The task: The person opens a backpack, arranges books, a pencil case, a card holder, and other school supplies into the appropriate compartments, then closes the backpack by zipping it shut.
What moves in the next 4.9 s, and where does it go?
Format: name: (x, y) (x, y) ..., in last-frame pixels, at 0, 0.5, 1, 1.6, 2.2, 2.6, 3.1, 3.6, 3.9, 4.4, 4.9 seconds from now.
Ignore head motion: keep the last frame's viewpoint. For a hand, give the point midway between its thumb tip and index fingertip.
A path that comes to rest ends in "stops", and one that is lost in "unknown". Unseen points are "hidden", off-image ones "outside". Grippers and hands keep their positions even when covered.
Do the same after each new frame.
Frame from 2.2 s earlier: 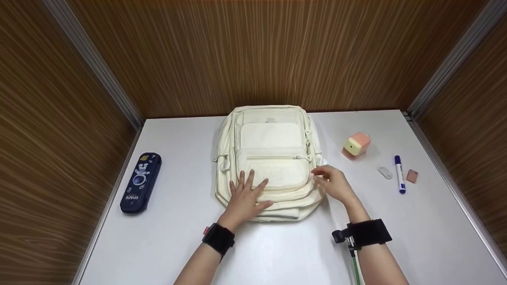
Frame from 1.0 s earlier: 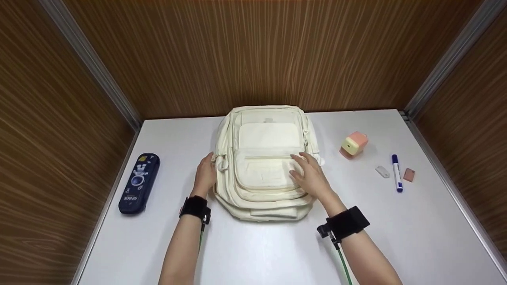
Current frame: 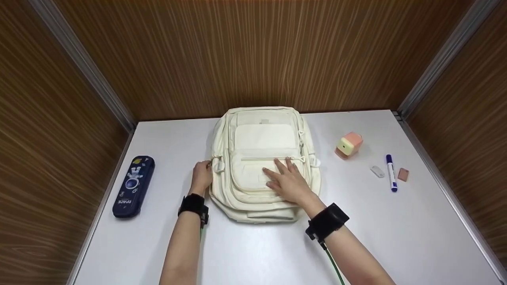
left hand: (215, 162) (216, 164) (217, 172) (220, 184) (217, 193) (222, 200) (225, 204) (230, 200) stops
right hand: (270, 174) (268, 174) (265, 172) (266, 170) (265, 165) (265, 165) (265, 165) (265, 164) (264, 163) (264, 162) (258, 171)

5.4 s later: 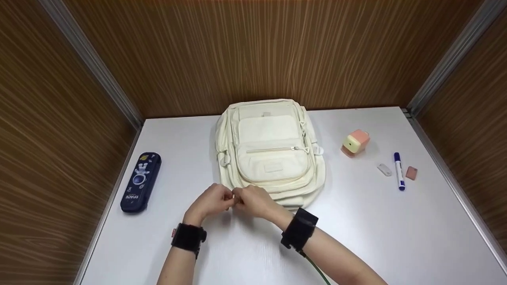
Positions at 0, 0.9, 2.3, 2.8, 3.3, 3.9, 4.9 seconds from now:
left hand: (238, 201) (230, 186) (226, 176) (227, 177) (270, 183) (272, 187) (275, 189)
right hand: (241, 200) (238, 200) (272, 201) (288, 200) (283, 197) (289, 198) (319, 194)

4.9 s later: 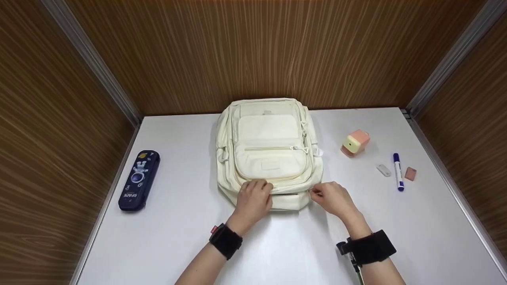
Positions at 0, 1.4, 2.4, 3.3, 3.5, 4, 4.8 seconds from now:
left hand: (274, 189) (285, 198) (282, 200) (282, 198) (277, 188) stops
right hand: (318, 194) (331, 177) (330, 155) (329, 150) (321, 141) (312, 140) (313, 140)

